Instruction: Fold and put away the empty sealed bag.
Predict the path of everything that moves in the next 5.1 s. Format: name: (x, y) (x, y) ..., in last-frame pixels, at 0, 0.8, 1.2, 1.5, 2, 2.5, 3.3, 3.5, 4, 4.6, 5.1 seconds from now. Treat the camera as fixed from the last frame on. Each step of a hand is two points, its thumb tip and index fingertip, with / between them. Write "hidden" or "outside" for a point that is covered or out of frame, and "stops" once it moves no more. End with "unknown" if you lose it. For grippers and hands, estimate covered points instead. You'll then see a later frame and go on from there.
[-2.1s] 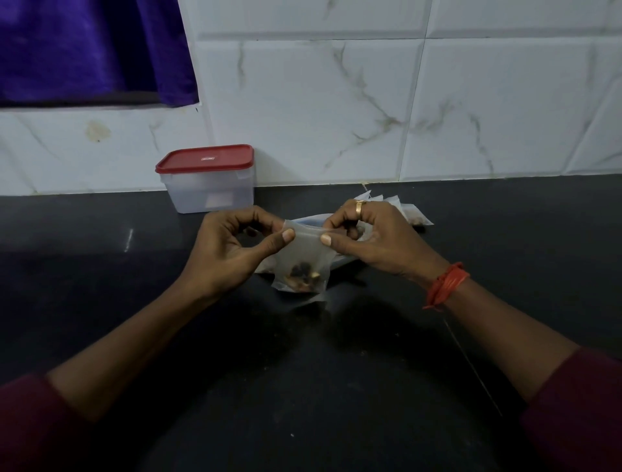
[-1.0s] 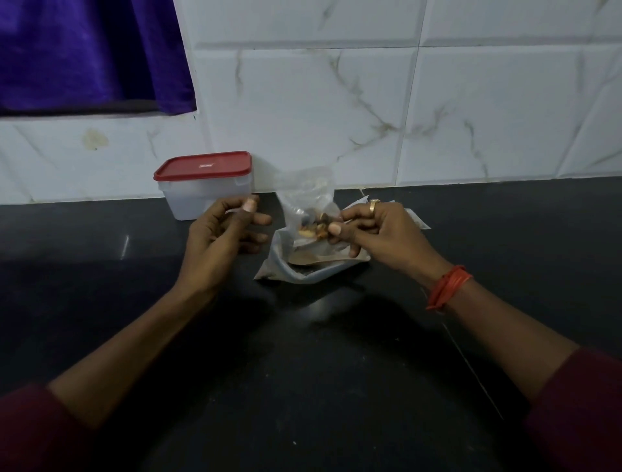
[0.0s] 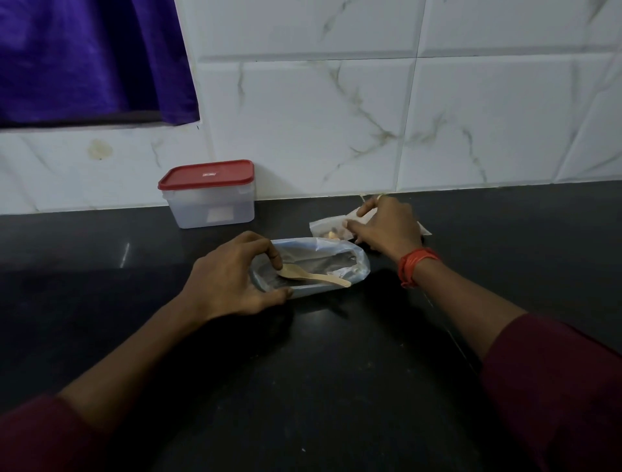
small wooden spoon: (313, 276) (310, 268) (302, 199) (286, 197) (261, 208) (255, 203) (262, 206) stops
large clear zip bag with blue seal: (310, 265) (306, 270) (291, 271) (275, 263) (260, 259) (257, 260) (287, 265) (294, 261) (303, 257) (301, 253) (298, 252)
left hand: (291, 294)/(280, 269) (292, 291)/(283, 254) (280, 290)/(275, 255) (269, 287)/(263, 252) (268, 284)/(264, 250) (268, 282)/(264, 257) (252, 251)/(242, 259) (248, 246)/(247, 257) (258, 253)/(260, 259) (244, 254)/(239, 251) (251, 247)/(249, 245)
right hand: (345, 221)/(360, 219) (337, 259)/(337, 253) (317, 186)/(317, 184) (295, 189)/(293, 191) (262, 212)/(268, 207) (256, 219)/(263, 213) (346, 236)/(347, 254) (350, 248)/(342, 257) (349, 244)/(345, 241) (361, 245)/(364, 241) (345, 244)/(347, 240)

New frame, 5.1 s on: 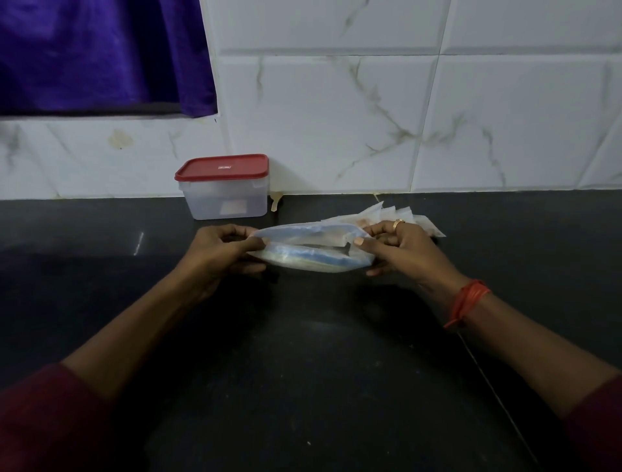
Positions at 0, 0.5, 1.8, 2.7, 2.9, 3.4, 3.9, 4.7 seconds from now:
large clear zip bag with blue seal: (312, 247) (322, 257) (315, 237) (315, 250) (313, 250) (316, 254) (314, 263) (317, 271)
left hand: (263, 241)/(261, 238) (275, 258)/(275, 250) (266, 246)/(275, 242) (262, 246)/(269, 242) (261, 245)/(264, 241) (262, 247)/(262, 239) (281, 258)/(278, 246) (289, 264)/(280, 264)
right hand: (357, 242)/(359, 238) (374, 254)/(368, 247) (379, 230)/(358, 226) (366, 246)/(370, 238) (373, 253)/(370, 247) (364, 259)/(363, 250) (353, 268)/(338, 232) (329, 257)/(358, 258)

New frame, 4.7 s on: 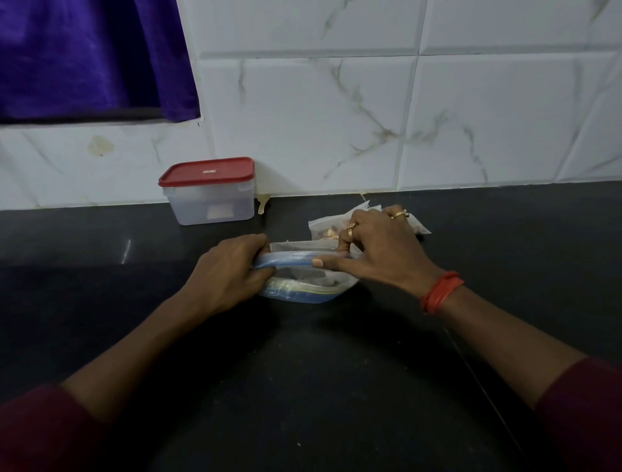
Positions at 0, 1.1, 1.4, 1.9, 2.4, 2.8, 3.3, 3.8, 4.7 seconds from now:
large clear zip bag with blue seal: (304, 272) (294, 270) (303, 254) (305, 250) (304, 248) (301, 247) (299, 250) (308, 252) (305, 256)
left hand: (275, 266)/(266, 267) (257, 246)/(249, 263) (244, 257)/(260, 257) (261, 256)/(266, 253) (262, 250)/(261, 247) (246, 237)/(240, 239) (255, 250)/(248, 244) (273, 255)/(267, 242) (277, 265)/(263, 257)
right hand: (315, 258)/(344, 258) (356, 269)/(350, 258) (369, 242)/(355, 241) (354, 236)/(356, 235) (352, 241)/(359, 238) (361, 234)/(369, 230) (342, 247)/(342, 238) (363, 250)/(340, 235) (346, 243)/(347, 229)

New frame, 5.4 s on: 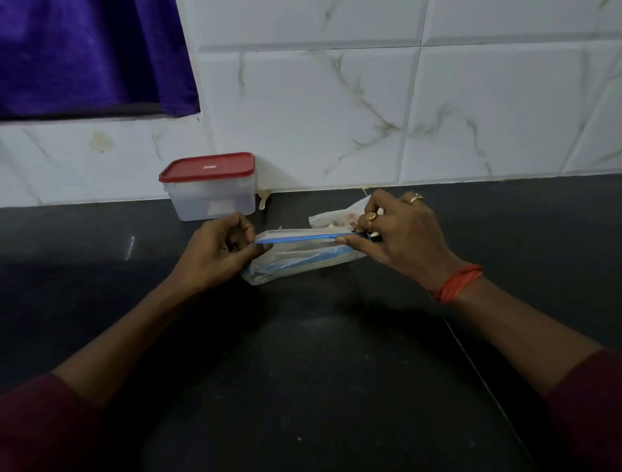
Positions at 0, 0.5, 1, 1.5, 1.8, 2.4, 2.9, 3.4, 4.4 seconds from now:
large clear zip bag with blue seal: (303, 255) (299, 254) (305, 237) (312, 232) (311, 234) (306, 236) (300, 235) (304, 237) (313, 291)
left hand: (268, 244)/(255, 245) (257, 232)/(255, 258) (246, 233)/(255, 232) (256, 239)/(258, 235) (256, 242)/(260, 241) (262, 237)/(261, 242) (253, 230)/(254, 236) (250, 239)/(241, 243) (280, 266)/(282, 256)
right hand: (341, 232)/(360, 230) (357, 248)/(351, 241) (365, 234)/(357, 223) (385, 209)/(375, 207) (377, 209)/(366, 213) (358, 217)/(354, 219) (349, 233)/(348, 224) (362, 234)/(368, 228) (366, 241)/(355, 233)

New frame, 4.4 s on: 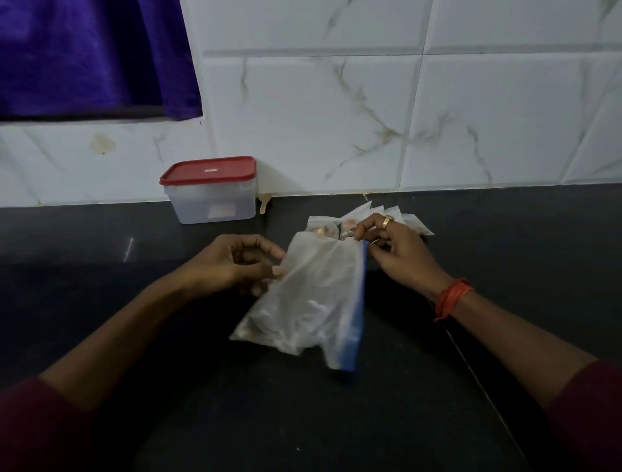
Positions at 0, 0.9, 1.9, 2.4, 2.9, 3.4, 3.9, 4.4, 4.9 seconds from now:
large clear zip bag with blue seal: (313, 297) (328, 313) (321, 291) (314, 281) (306, 274) (287, 275) (293, 275) (314, 298) (317, 300)
left hand: (280, 272)/(282, 262) (268, 255)/(273, 252) (264, 306)/(246, 327) (269, 312)/(262, 322) (238, 301)/(231, 287) (213, 274)/(208, 272) (207, 256)/(203, 256) (241, 256)/(245, 252) (245, 255)/(250, 250)
right hand: (367, 247)/(356, 239) (356, 247)/(347, 244) (390, 248)/(384, 258) (349, 325)/(366, 310) (339, 314)/(346, 290) (370, 259)/(374, 227) (378, 270)/(374, 256) (355, 224)/(346, 219) (362, 239)/(360, 236)

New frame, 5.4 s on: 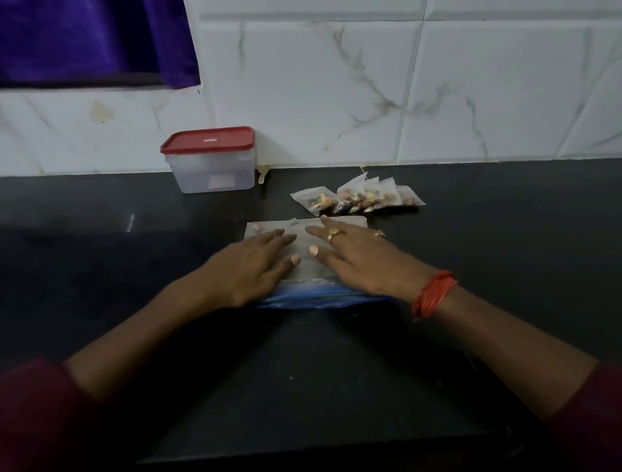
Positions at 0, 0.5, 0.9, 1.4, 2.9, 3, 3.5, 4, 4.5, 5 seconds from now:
large clear zip bag with blue seal: (306, 264) (306, 269) (306, 271) (303, 264) (312, 266) (313, 266) (314, 273) (317, 284) stops
left hand: (297, 259)/(296, 234) (289, 270)/(291, 235) (267, 321)/(278, 297) (247, 296)/(260, 281) (250, 303)/(255, 283) (246, 301)/(253, 281) (249, 305)/(255, 284) (245, 290)/(251, 284) (246, 286)/(250, 287) (250, 286)/(253, 277)
right hand: (311, 247)/(307, 223) (320, 260)/(315, 232) (352, 312)/(341, 296) (368, 305)/(357, 281) (384, 289)/(378, 283) (383, 297)/(377, 284) (389, 282)/(383, 273) (392, 278)/(389, 274) (391, 278)/(388, 269) (387, 269)/(379, 268)

